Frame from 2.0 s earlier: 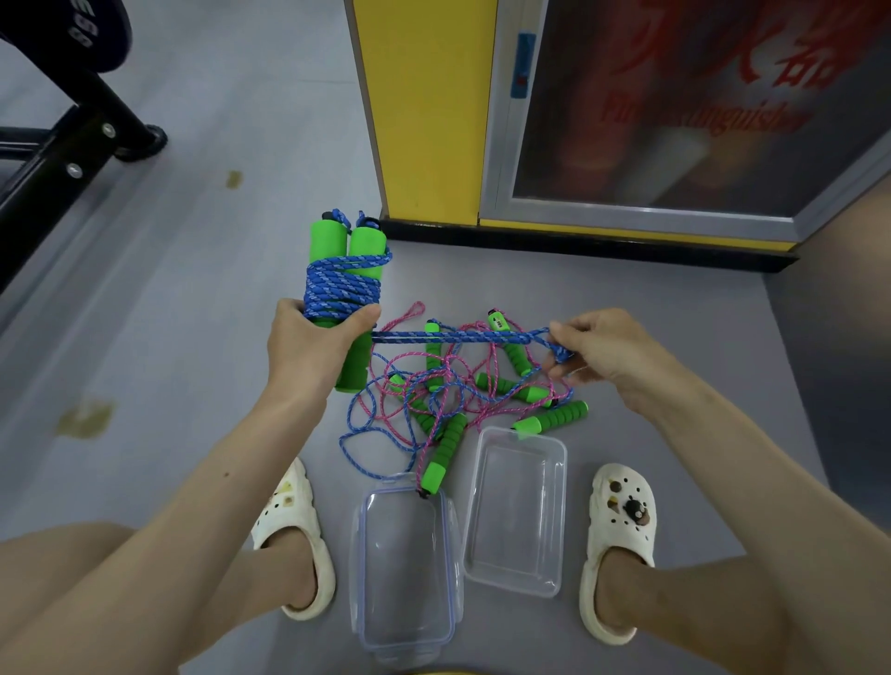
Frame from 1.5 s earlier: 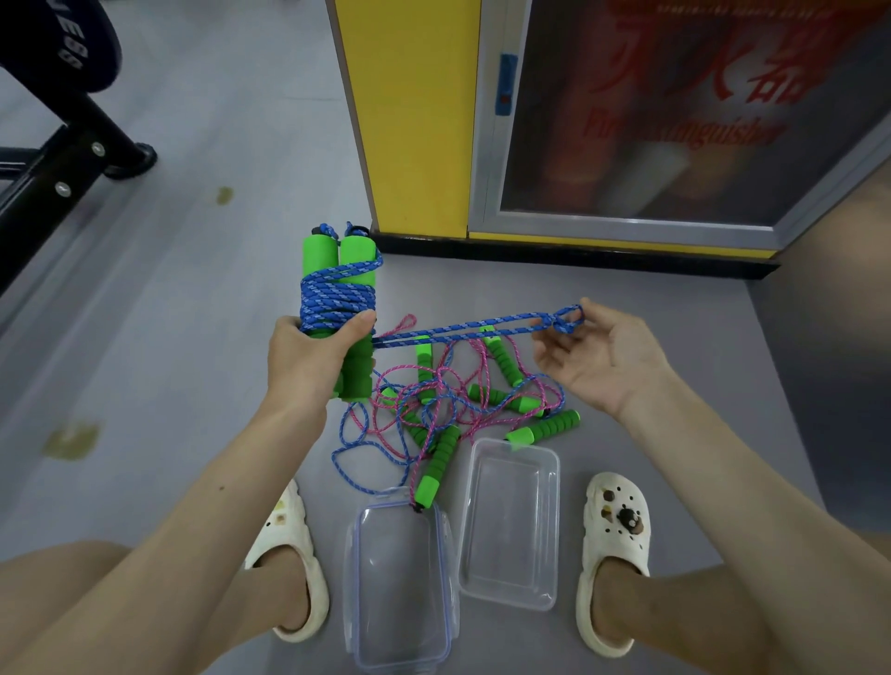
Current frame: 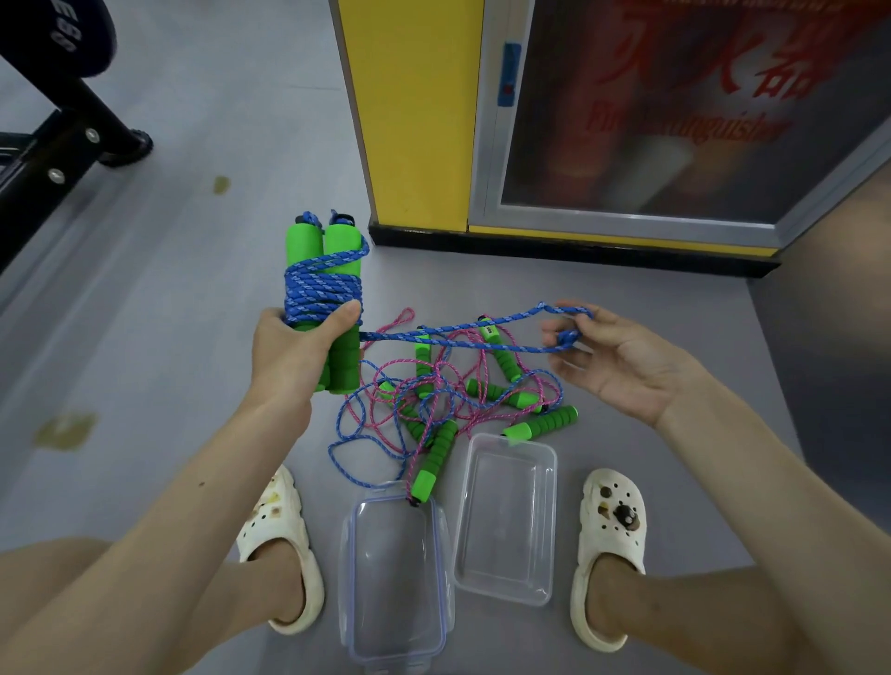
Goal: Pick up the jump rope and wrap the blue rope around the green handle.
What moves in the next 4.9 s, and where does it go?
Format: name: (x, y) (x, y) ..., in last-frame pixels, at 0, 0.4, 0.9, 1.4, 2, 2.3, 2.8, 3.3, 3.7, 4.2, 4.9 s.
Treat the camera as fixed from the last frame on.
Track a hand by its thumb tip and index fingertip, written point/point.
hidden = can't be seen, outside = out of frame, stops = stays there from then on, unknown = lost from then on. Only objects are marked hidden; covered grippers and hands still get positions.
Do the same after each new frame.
blue jump rope with green handles: (323, 296) (328, 304) (308, 292) (314, 293) (307, 295) (305, 292) (321, 300) (323, 300) (342, 300) (331, 301) (344, 302)
left hand: (358, 297)/(319, 305) (360, 306)/(323, 311) (347, 286)/(316, 301) (351, 287)/(318, 302) (342, 294)/(306, 305) (339, 291)/(306, 302) (350, 298)/(322, 312) (355, 295)/(316, 307) (373, 299)/(329, 309) (372, 300)/(324, 312) (379, 307)/(329, 311)
right hand: (568, 320)/(552, 305) (569, 303)/(557, 311) (578, 323)/(576, 332) (610, 321)/(591, 311) (604, 337)/(601, 320) (603, 357)/(605, 345) (649, 346)/(622, 328) (602, 337)/(605, 331) (635, 295)/(638, 317) (608, 340)/(630, 322) (619, 356)/(614, 333)

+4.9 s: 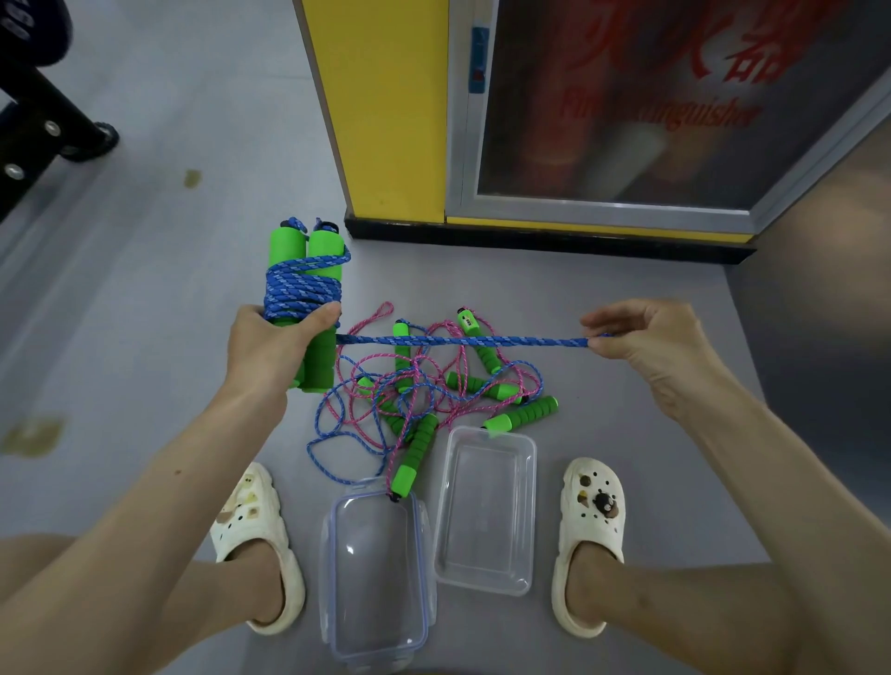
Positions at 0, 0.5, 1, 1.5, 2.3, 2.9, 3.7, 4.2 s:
blue jump rope with green handles: (303, 296) (356, 303) (403, 308) (419, 328) (465, 331) (421, 341) (457, 336) (443, 336)
left hand: (341, 301)/(292, 307) (385, 314)/(340, 307) (427, 330)/(403, 313) (438, 359)/(384, 320) (466, 356)/(434, 298) (452, 387)/(418, 341) (462, 352)/(434, 308) (439, 375)/(431, 329)
right hand: (587, 346)/(581, 322) (570, 334)/(550, 319) (427, 385)/(423, 365) (447, 363)/(447, 393) (475, 304)/(489, 347) (458, 337)/(465, 379) (459, 312)/(465, 347) (455, 334)/(468, 363)

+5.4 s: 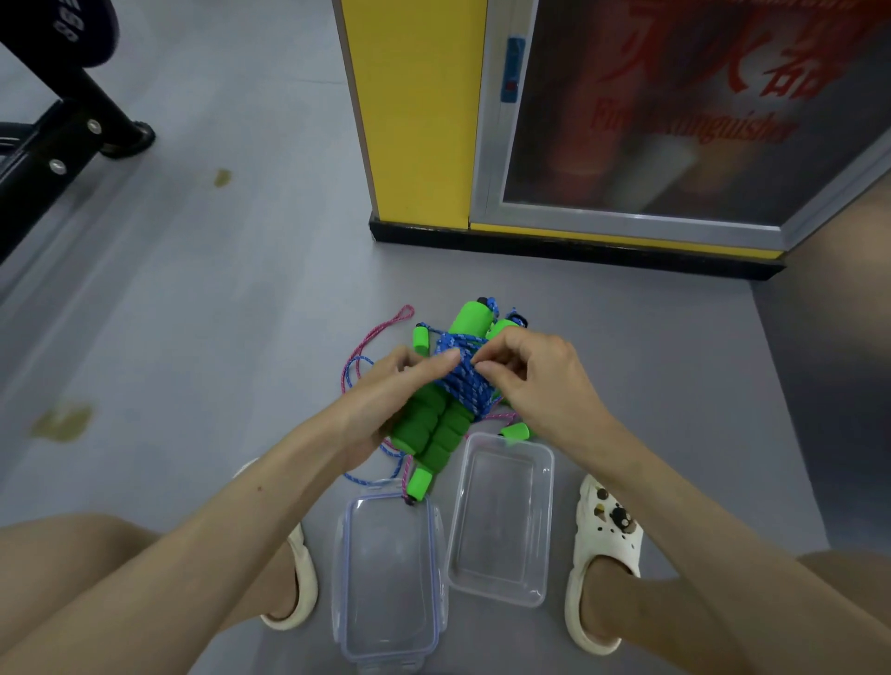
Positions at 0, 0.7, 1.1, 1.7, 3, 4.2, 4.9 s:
blue jump rope with green handles: (462, 376) (447, 380) (439, 383) (435, 378) (440, 364) (440, 367) (458, 367)
left hand: (474, 363)/(445, 373) (445, 369)/(449, 357) (442, 367)/(448, 357) (437, 360)/(446, 346) (444, 346)/(444, 338) (448, 354)/(437, 358) (473, 347)/(451, 338)
right hand: (474, 364)/(470, 364) (467, 355)/(462, 355) (449, 360)/(449, 361) (439, 373)/(457, 351) (465, 339)/(468, 335) (471, 365)/(473, 372) (485, 344)/(479, 341)

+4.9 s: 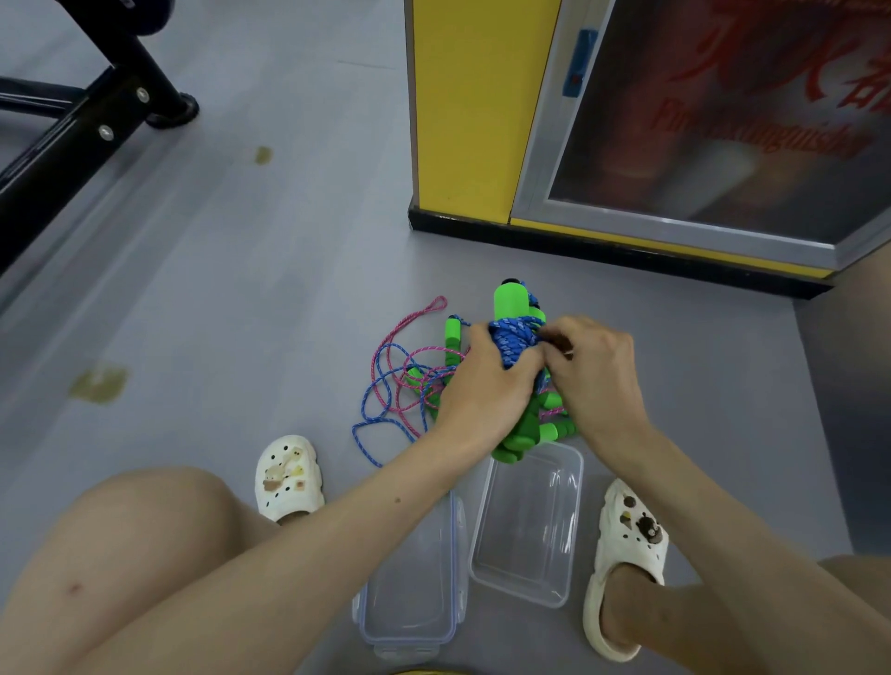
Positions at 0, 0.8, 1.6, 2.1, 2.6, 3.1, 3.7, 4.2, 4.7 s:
blue jump rope with green handles: (518, 362) (522, 359) (520, 362) (513, 371) (514, 381) (511, 373) (511, 369) (511, 380) (511, 383)
left hand: (539, 344)/(512, 332) (546, 327)/(513, 333) (539, 331)/(532, 333) (535, 346)/(531, 348) (535, 358)/(532, 357) (525, 345)/(533, 359) (521, 341)/(525, 345) (526, 349)/(532, 360) (527, 357)/(532, 366)
right hand: (546, 341)/(539, 338) (550, 334)/(538, 336) (540, 338)/(549, 314) (535, 356)/(552, 331) (531, 380)/(544, 354) (532, 357)/(534, 334) (529, 347)/(542, 344) (528, 356)/(541, 368) (527, 373)/(539, 382)

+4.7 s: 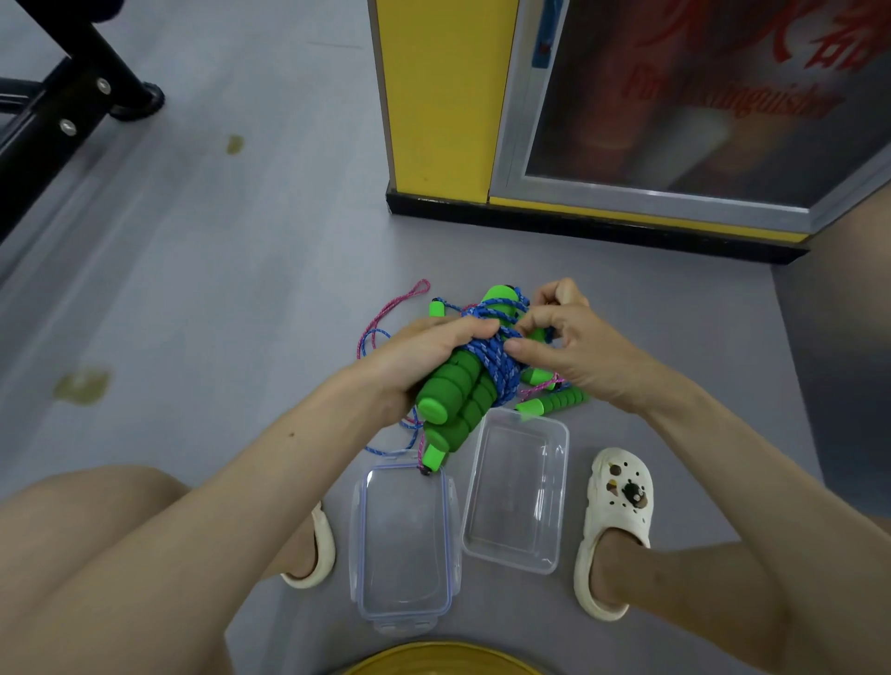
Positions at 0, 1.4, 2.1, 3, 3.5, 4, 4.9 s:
blue jump rope with green handles: (484, 356) (485, 313) (483, 332) (488, 316) (534, 329) (540, 338) (557, 325)
left hand: (498, 329)/(505, 339) (492, 294)/(489, 283) (478, 299)/(498, 320) (508, 296)/(479, 282) (571, 380)/(519, 307) (551, 384)/(552, 349) (541, 344)/(507, 293)
right hand: (499, 345)/(511, 353) (526, 310)/(541, 343) (537, 330)/(555, 360) (549, 300)/(524, 335) (548, 279)/(529, 299) (550, 270)/(531, 295) (565, 253)/(528, 287)

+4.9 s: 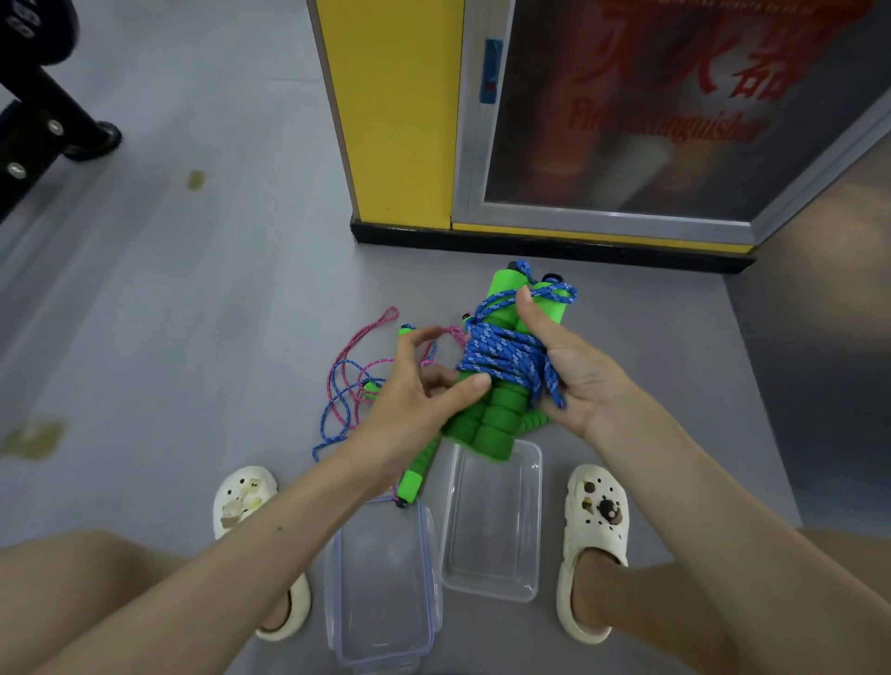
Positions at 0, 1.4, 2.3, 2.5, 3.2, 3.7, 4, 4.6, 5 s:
blue jump rope with green handles: (507, 359) (452, 345) (461, 350) (465, 363) (459, 378) (461, 396) (451, 406) (456, 354) (456, 346)
left hand: (489, 382)/(458, 329) (479, 366)/(454, 353) (470, 338)/(396, 303) (470, 343)/(478, 335) (475, 372)/(478, 339) (464, 379)/(464, 374) (447, 412)/(450, 401) (480, 379)/(454, 344) (475, 378)/(452, 326)
right hand: (506, 291)/(480, 321) (485, 363)/(511, 310) (494, 336)/(489, 334) (492, 352)/(495, 356) (481, 361)/(485, 367) (514, 427)/(498, 407) (505, 422)/(492, 411) (494, 365)/(496, 373) (491, 373)/(489, 382)

